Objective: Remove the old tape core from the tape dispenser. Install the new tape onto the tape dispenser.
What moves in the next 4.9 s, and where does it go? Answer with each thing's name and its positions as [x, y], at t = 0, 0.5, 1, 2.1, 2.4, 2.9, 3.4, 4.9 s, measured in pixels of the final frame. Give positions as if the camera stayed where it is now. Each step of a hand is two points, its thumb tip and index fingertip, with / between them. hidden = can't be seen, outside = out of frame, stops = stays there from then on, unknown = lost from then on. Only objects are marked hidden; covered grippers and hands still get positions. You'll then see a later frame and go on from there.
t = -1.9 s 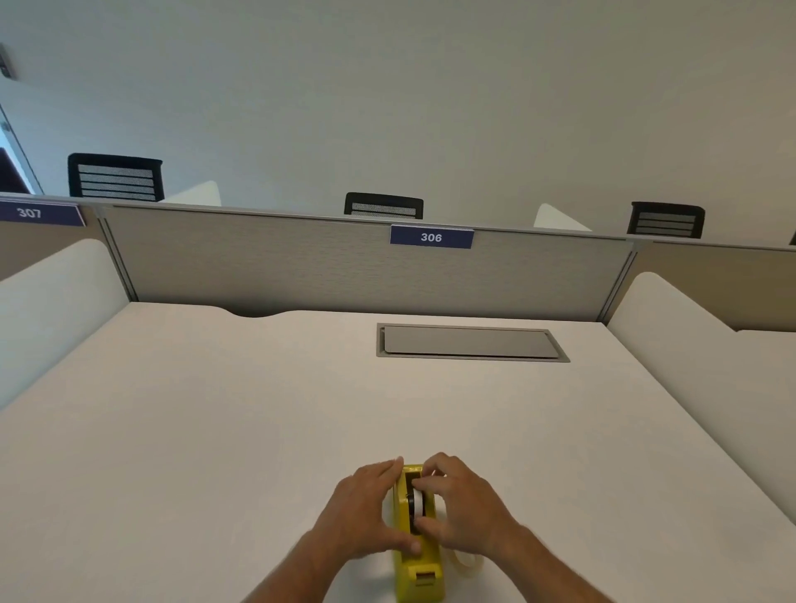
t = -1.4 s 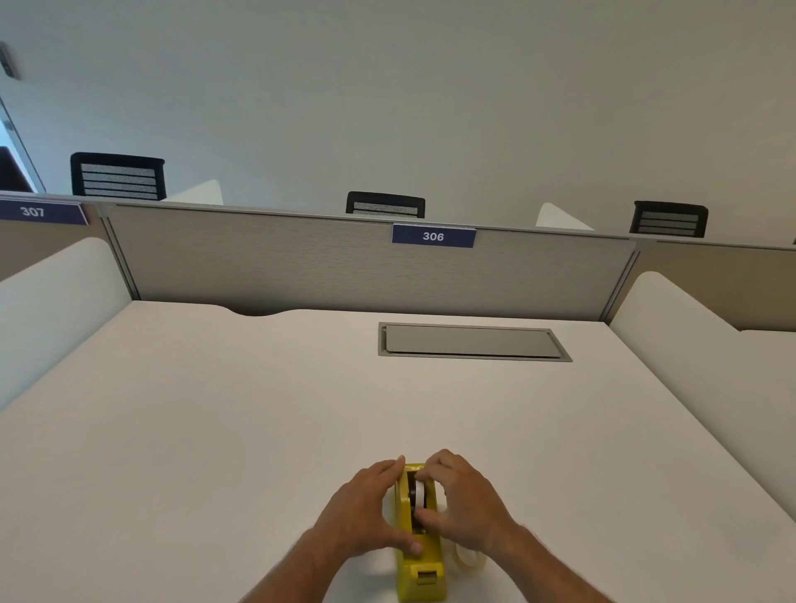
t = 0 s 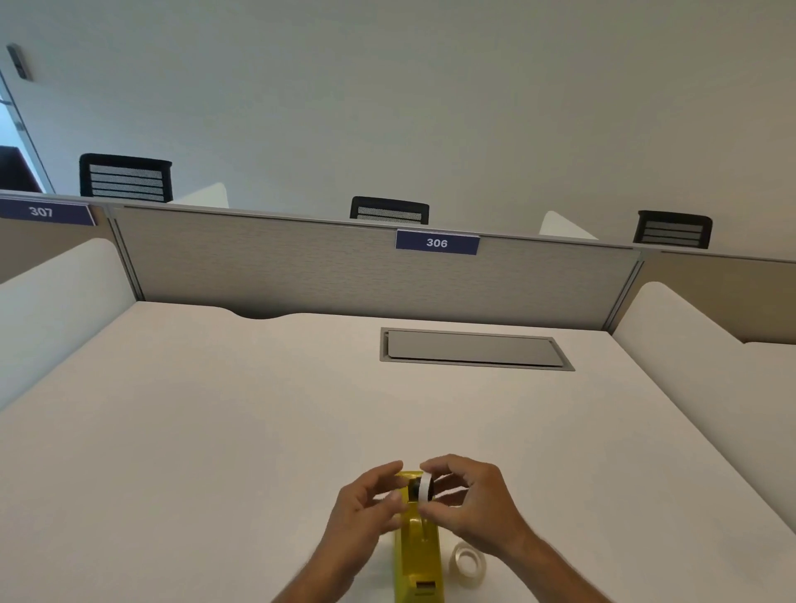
white empty tape core: [424, 487] [421, 503] [420, 506] [461, 501] [466, 519] [461, 518] hidden hidden
black dispenser spindle: [415, 489] [424, 503] [424, 506] [418, 501] [420, 501] [419, 501] [420, 505] [427, 498]
roll of clear tape: [468, 564] [468, 564] [468, 564] [468, 564] [468, 564] [467, 559] [455, 533] [439, 498]
left hand: [402, 494]/[409, 470] [410, 496]/[427, 488] [413, 502]/[428, 490] [417, 506]/[415, 487] [418, 507]/[414, 487] [418, 506]/[415, 486] [420, 512]/[416, 490] [423, 506]/[429, 482]
right hand: [414, 511]/[418, 473] [427, 506]/[415, 481] [427, 508]/[415, 484] [468, 498]/[464, 487] [479, 519]/[471, 515] [446, 573]/[451, 530] [445, 556]/[444, 515] [432, 520]/[432, 485]

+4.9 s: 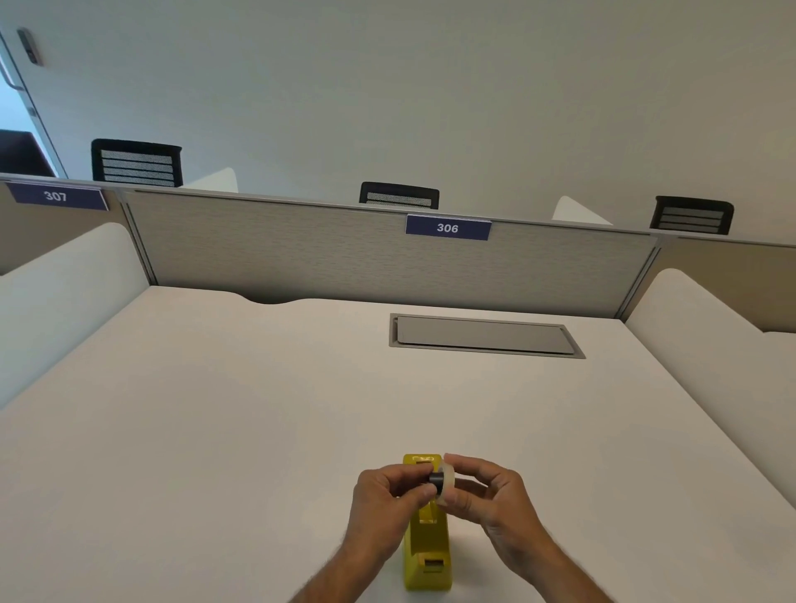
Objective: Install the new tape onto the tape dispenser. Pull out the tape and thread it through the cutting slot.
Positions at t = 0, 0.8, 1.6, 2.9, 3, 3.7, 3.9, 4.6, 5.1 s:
black dispenser spindle: [437, 480] [423, 484] [420, 488] stops
roll of clear tape: [448, 480] [431, 483] [427, 486] [426, 492] stops
left hand: [432, 488]/[438, 465] [413, 496]/[413, 461] [431, 522]/[404, 449] [431, 506]/[425, 462] [433, 510]/[425, 464] [434, 511]/[425, 472] stops
right hand: [440, 501]/[441, 467] [425, 512]/[427, 467] [424, 510]/[418, 459] [424, 497]/[416, 481] [425, 490]/[418, 484] [423, 502]/[418, 484] [425, 489]/[421, 489] [424, 509]/[419, 480] [429, 491]/[421, 481]

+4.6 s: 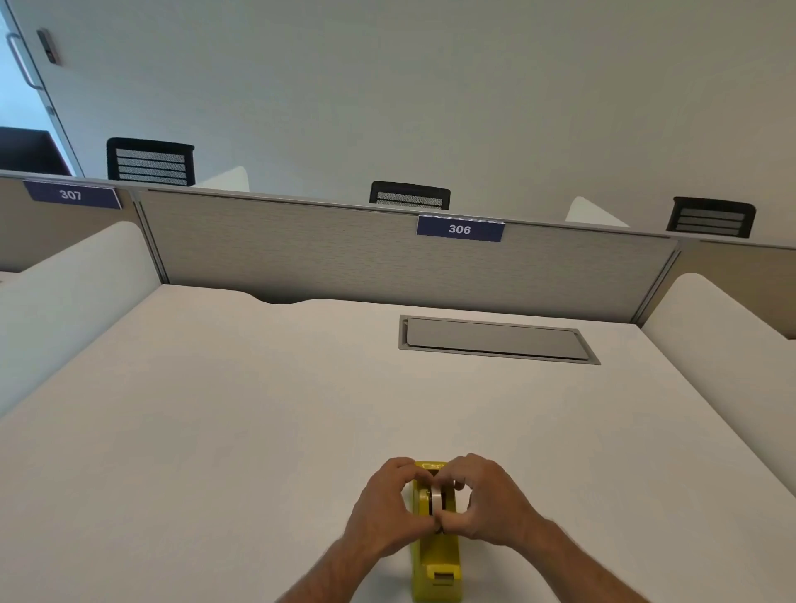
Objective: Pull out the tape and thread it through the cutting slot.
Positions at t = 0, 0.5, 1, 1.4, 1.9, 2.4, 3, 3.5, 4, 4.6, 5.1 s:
right hand: [435, 519]/[429, 489] [440, 501]/[432, 490] [437, 501]/[431, 491] [436, 508]/[429, 493] [437, 498]/[428, 492] [433, 521]/[427, 481] [436, 507]/[428, 492] [437, 494]/[430, 493] [435, 507]/[430, 493] stops

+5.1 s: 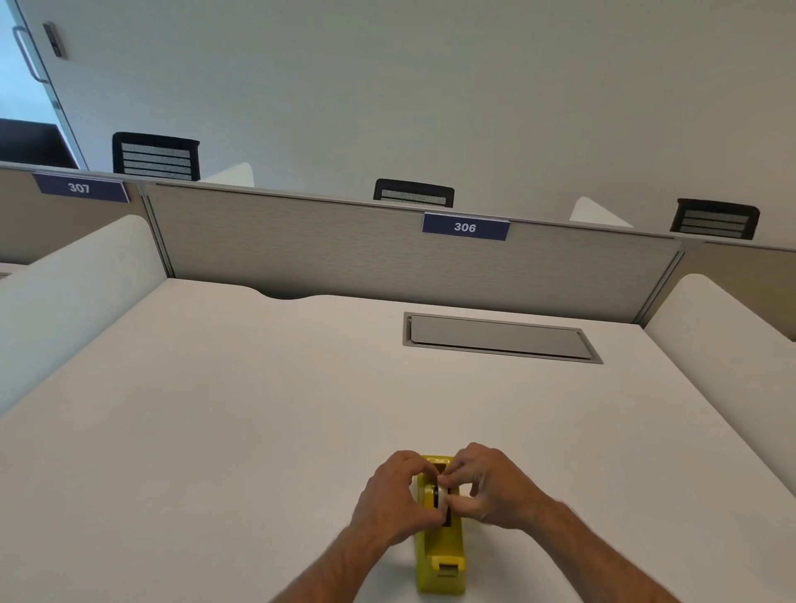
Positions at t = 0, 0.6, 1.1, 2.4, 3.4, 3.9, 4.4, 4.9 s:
right hand: [442, 497]/[435, 484] [442, 487]/[433, 481] [439, 493]/[433, 481] [435, 499]/[436, 488] [436, 488]/[439, 489] [437, 488]/[433, 480] [437, 479]/[438, 480] [442, 472]/[439, 476]

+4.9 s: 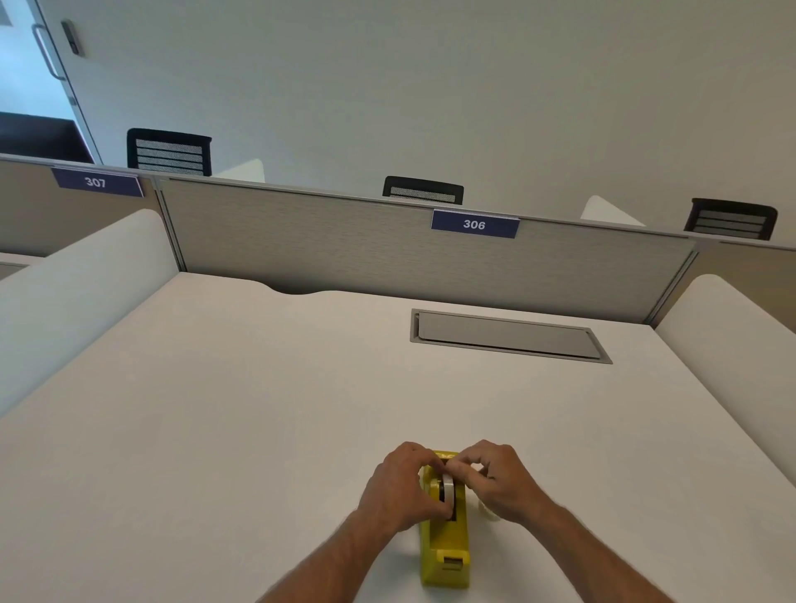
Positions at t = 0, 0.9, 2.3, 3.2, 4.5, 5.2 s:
left hand: [455, 513]/[444, 467] [459, 512]/[449, 468] [457, 515]/[451, 465] [437, 528]/[433, 442] stops
right hand: [448, 467]/[445, 471] [446, 480]/[445, 481] [445, 474]/[447, 479] [444, 508]/[448, 512] [447, 557]/[448, 550] [449, 569]/[452, 567]

